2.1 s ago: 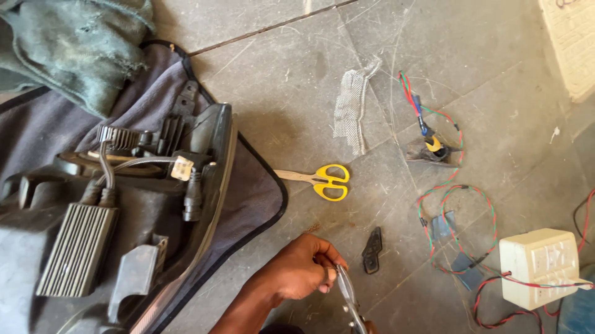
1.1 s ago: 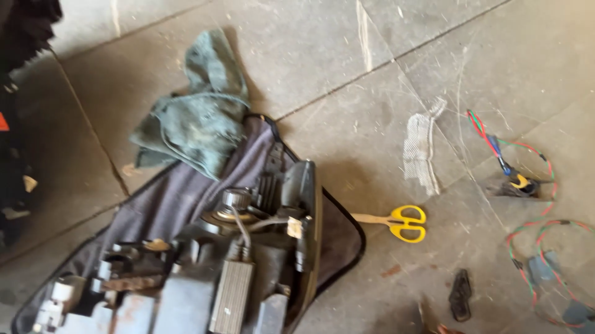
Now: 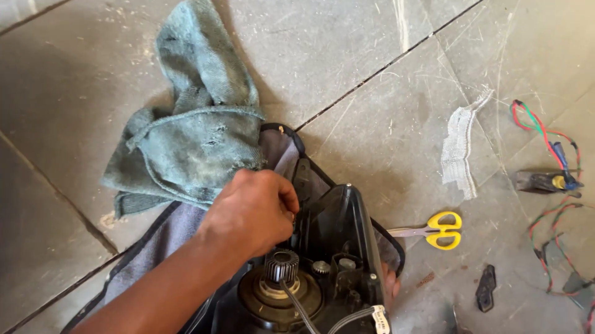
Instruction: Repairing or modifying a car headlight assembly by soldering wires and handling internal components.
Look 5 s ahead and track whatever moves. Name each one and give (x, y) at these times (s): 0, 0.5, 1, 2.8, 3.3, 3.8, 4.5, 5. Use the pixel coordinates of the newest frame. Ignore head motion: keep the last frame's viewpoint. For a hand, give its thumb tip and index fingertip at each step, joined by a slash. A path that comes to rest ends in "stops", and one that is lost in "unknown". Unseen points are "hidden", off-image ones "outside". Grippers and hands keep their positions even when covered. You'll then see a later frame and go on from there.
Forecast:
black car headlight assembly: hidden hidden (296, 300) hidden (267, 311) outside outside outside
yellow soldering iron: (559, 182) (559, 182) (559, 182) (559, 182) (559, 182) (577, 189) (564, 130) (377, 143)
small zigzag metal staple: (294, 221) (292, 214) (293, 218) (288, 240) stops
left hand: (282, 216)/(291, 210) (290, 220)/(292, 204) (292, 225)/(297, 206) unknown

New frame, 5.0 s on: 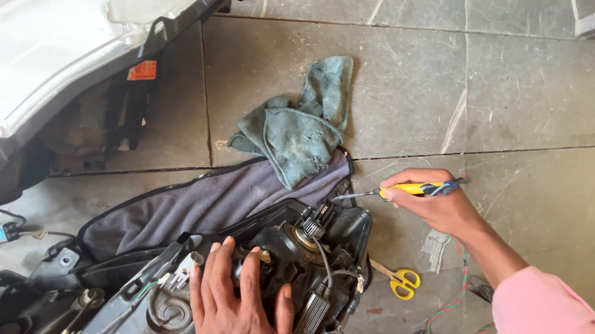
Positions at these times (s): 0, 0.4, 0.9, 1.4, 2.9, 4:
yellow soldering iron: (407, 189) (382, 186) (384, 188) (378, 178) (382, 179) (376, 181)
right hand: (391, 194)/(386, 188) (365, 196)/(365, 189) (370, 201)/(365, 193) (363, 192)/(361, 186) (366, 195)/(364, 189) (359, 193)/(357, 188)

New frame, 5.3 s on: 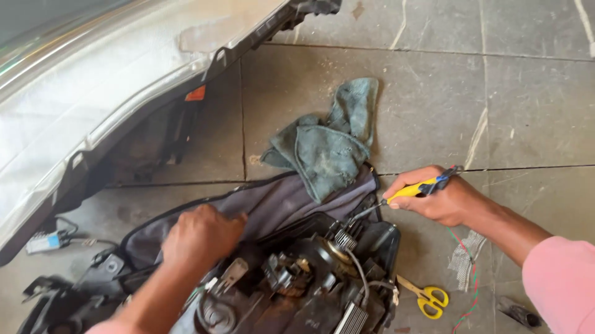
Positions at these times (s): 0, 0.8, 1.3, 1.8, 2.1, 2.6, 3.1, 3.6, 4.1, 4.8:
left hand: (247, 210)/(220, 221) (265, 194)/(188, 208) (267, 198)/(202, 204) (267, 199)/(211, 205) (269, 198)/(208, 205) (262, 195)/(201, 193) (255, 204)/(251, 197) (227, 199)/(223, 203) (242, 216)/(237, 209) (238, 218)/(239, 209)

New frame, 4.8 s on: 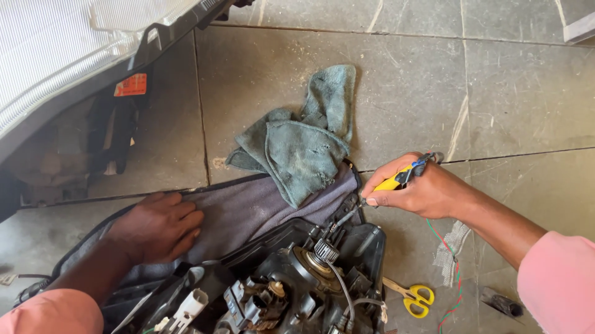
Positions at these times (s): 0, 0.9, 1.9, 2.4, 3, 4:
yellow soldering iron: (389, 184) (386, 179) (385, 179) (393, 197) (406, 206) (398, 197)
right hand: (371, 203)/(366, 195) (369, 196)/(363, 189) (368, 194)/(363, 188) (377, 212)/(372, 203) (389, 221)/(381, 214) (379, 209)/(377, 204)

